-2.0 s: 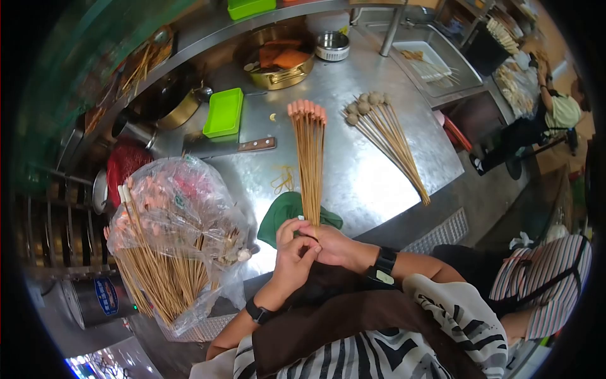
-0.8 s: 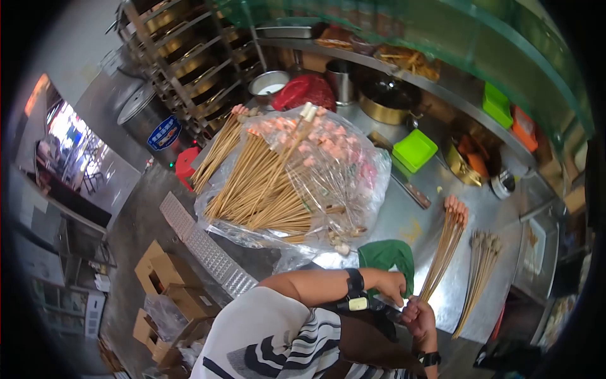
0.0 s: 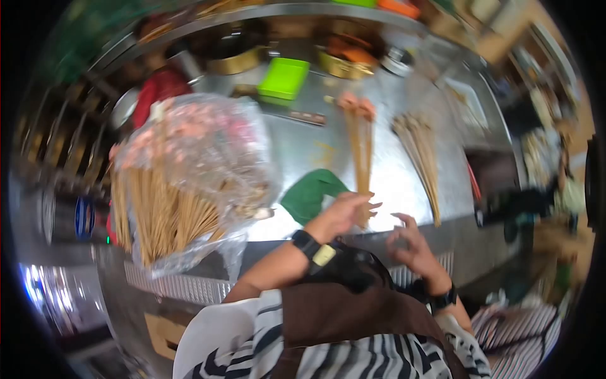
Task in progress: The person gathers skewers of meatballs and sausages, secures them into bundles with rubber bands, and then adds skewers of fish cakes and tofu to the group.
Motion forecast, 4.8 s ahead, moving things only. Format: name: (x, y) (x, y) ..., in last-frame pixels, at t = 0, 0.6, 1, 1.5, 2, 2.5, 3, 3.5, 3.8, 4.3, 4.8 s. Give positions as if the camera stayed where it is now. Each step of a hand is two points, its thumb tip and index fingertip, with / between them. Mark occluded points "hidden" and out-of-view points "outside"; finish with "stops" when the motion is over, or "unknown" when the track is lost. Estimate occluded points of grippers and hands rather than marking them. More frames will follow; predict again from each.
bundle of pink sausage skewers: (361, 153) (354, 155) (360, 153) (363, 140) (363, 149) (366, 140) (438, 144) (441, 141) (442, 148) stops
yellow rubber band: hidden (371, 209) (367, 202) (362, 192) (358, 195) hidden hidden hidden hidden hidden hidden
three skewers with white and pink pieces: (159, 156) (159, 156) (159, 156) (159, 156) (159, 156) (159, 156) (159, 156) (159, 156) (160, 155) (126, 163) (286, 145)
left hand: (368, 196)/(375, 197) (364, 204)/(368, 199) (368, 204)/(370, 199) (367, 205)/(352, 179) (349, 205)/(353, 197) (355, 206)/(357, 201) (344, 204)/(345, 200) (177, 229)/(153, 228) (176, 206)/(164, 203) (148, 216)/(150, 210) (258, 214)/(256, 196)
right hand: (393, 251)/(392, 244) (392, 214)/(393, 207) (362, 215)/(359, 227) (358, 192)/(352, 198) (365, 201)/(355, 203) (376, 185)/(379, 188) (445, 183)/(446, 182) (443, 168)/(453, 159) (382, 166)/(391, 151) (306, 207)/(310, 192) (258, 183)/(259, 178)

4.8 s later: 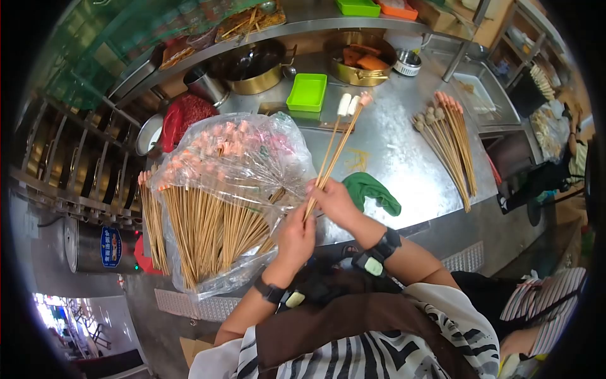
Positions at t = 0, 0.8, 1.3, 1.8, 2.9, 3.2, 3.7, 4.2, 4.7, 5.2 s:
three skewers with white and pink pieces: (334, 150) (349, 144) stops
large clear plastic bag: (241, 169) (241, 169) (219, 153) (199, 147) (193, 170) stops
large bunch of assorted fish cake skewers: (201, 226) (201, 226) (201, 226) (195, 214) (176, 221) (180, 222) (181, 222) (179, 222) (175, 225) (181, 218)
left hand: (312, 218)/(307, 201) (217, 243)/(189, 227) (209, 244)/(190, 227) (189, 257)/(179, 252) (167, 250)/(171, 244) (179, 264)/(176, 241) (184, 271)/(181, 244) (172, 265)/(171, 244) stops
right hand: (308, 189)/(306, 185) (319, 182)/(319, 162) (219, 180)/(226, 174) (195, 164)/(204, 149) (189, 255)/(173, 244) (197, 249)/(184, 246) (198, 266)/(182, 264) (213, 238)/(196, 230) (196, 247)/(188, 243) (208, 230)/(192, 221)

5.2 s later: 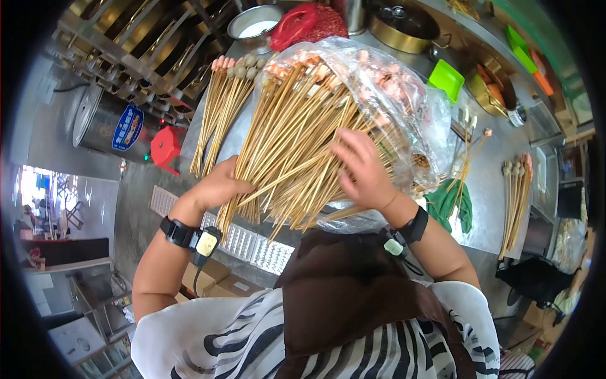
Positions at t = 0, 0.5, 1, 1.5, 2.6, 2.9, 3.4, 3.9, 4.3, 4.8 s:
large clear plastic bag: (379, 90) (391, 66) (378, 70) (378, 64) (386, 108) (386, 108) (386, 108) (386, 108) (386, 108) (393, 113)
slim bundle of skewers with pale slices: hidden hidden hidden hidden (373, 199) (373, 199) (378, 201) (397, 242) (393, 234) (404, 229)
large bunch of assorted fish cake skewers: (284, 133) (302, 130) (294, 135) stops
left hand: (255, 190)/(263, 166) (261, 191)/(262, 171) (260, 174)/(259, 171) (263, 177)/(263, 171) (302, 194)/(302, 153) (335, 214)/(350, 200) (323, 208)/(341, 196) (325, 229)/(339, 214) (357, 210)/(371, 184) (383, 208)/(397, 182)
right hand: (346, 169)/(335, 151) (418, 97)/(414, 71) (405, 110)/(406, 87) (424, 100)/(419, 76) (369, 239)/(362, 232) (350, 224)/(350, 222) (343, 210)/(339, 207) (368, 268)/(370, 262) (380, 250)/(377, 241) (383, 256)/(386, 252)

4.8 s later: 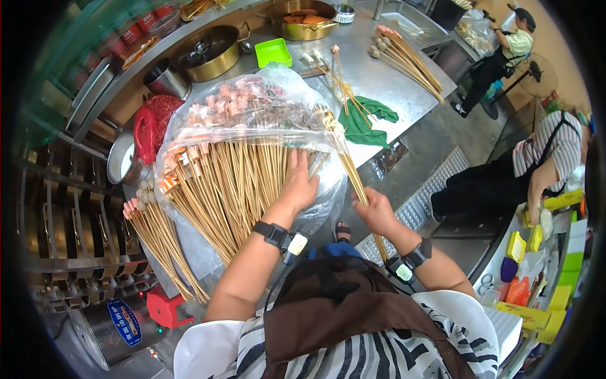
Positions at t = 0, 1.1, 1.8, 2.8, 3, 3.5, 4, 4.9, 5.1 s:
large clear plastic bag: (251, 116) (253, 102) (255, 95) (252, 122) stops
slim bundle of skewers with pale slices: (351, 171) (343, 182) (343, 170) (342, 168) (320, 147) (330, 161) (355, 152) (315, 120) (362, 94)
left hand: (316, 176)/(305, 150) (294, 121)/(289, 95) (292, 100)/(291, 82) (305, 165)/(305, 149) (343, 180)/(340, 161) (350, 181)/(343, 173) (377, 190)/(366, 155) (349, 138)/(345, 125) (359, 141)/(352, 128)
right hand: (355, 202)/(355, 197) (347, 209)/(348, 209) (369, 212)/(372, 206) (372, 224)/(382, 213) (344, 219)/(357, 204) (344, 235)/(338, 229) (378, 145)/(381, 143) (364, 220)/(358, 207) (404, 149)/(404, 144)

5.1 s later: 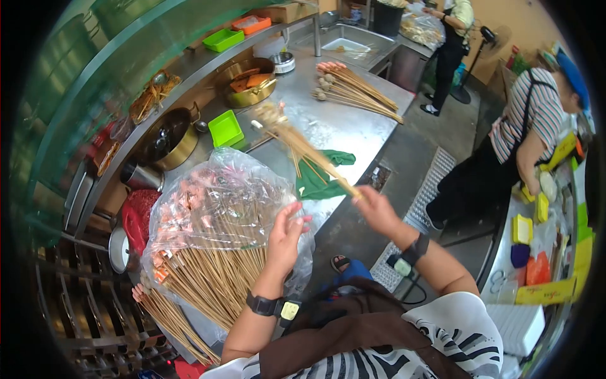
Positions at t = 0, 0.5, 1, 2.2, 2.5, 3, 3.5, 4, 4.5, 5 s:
three skewers with white and pink pieces: (292, 152) (292, 152) (282, 135) (275, 162) stops
large clear plastic bag: (223, 208) (223, 208) (223, 208) (183, 204) (168, 204) (191, 222) stops
slim bundle of skewers with pale slices: (308, 152) (323, 107) stops
large bunch of assorted fish cake skewers: (204, 286) (204, 286) (204, 286) (204, 286) (204, 286) (204, 286) (204, 286) (205, 293) (203, 301) (205, 295)
left hand: (297, 217)/(292, 202) (287, 222)/(287, 216) (278, 240)/(277, 234) (243, 295)/(212, 281) (238, 300)/(211, 283) (236, 299)/(209, 283) (231, 304)/(207, 288) (234, 327)/(224, 324) (218, 335)/(214, 324) (221, 332)/(220, 322)
right hand: (355, 201)/(356, 194) (328, 131)/(334, 123) (292, 146)/(293, 146) (218, 180)/(212, 181) (186, 185)/(180, 182) (224, 217)/(221, 210) (254, 309)/(270, 311) (227, 315)/(225, 309) (219, 314)/(221, 310) (231, 287)/(235, 285)

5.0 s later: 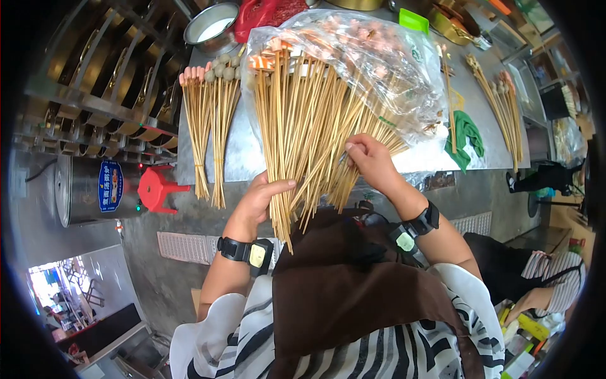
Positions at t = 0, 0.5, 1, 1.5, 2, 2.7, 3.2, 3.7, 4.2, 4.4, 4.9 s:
large bunch of assorted fish cake skewers: (294, 128) (288, 116) (283, 103) (283, 116) (299, 131) (305, 132) (303, 131) (310, 127) (347, 111) (355, 109) (366, 121)
left hand: (294, 183)/(297, 169) (251, 142)/(291, 132) (232, 108)/(269, 107) (251, 137)/(268, 136) (295, 181)/(303, 165) (309, 183)/(304, 166) (296, 167)/(299, 165) (321, 162)/(305, 146) (355, 171)/(331, 133) (365, 172)/(336, 127) (352, 183)/(331, 142)
right hand: (349, 146)/(351, 147) (375, 97)/(381, 99) (370, 80)/(371, 95) (335, 120)/(313, 129) (319, 132)/(310, 131) (344, 131)/(350, 119) (339, 100)/(348, 99) (338, 88)/(343, 96) (361, 92)/(360, 93) (382, 102)/(400, 84) (367, 123)/(361, 113)

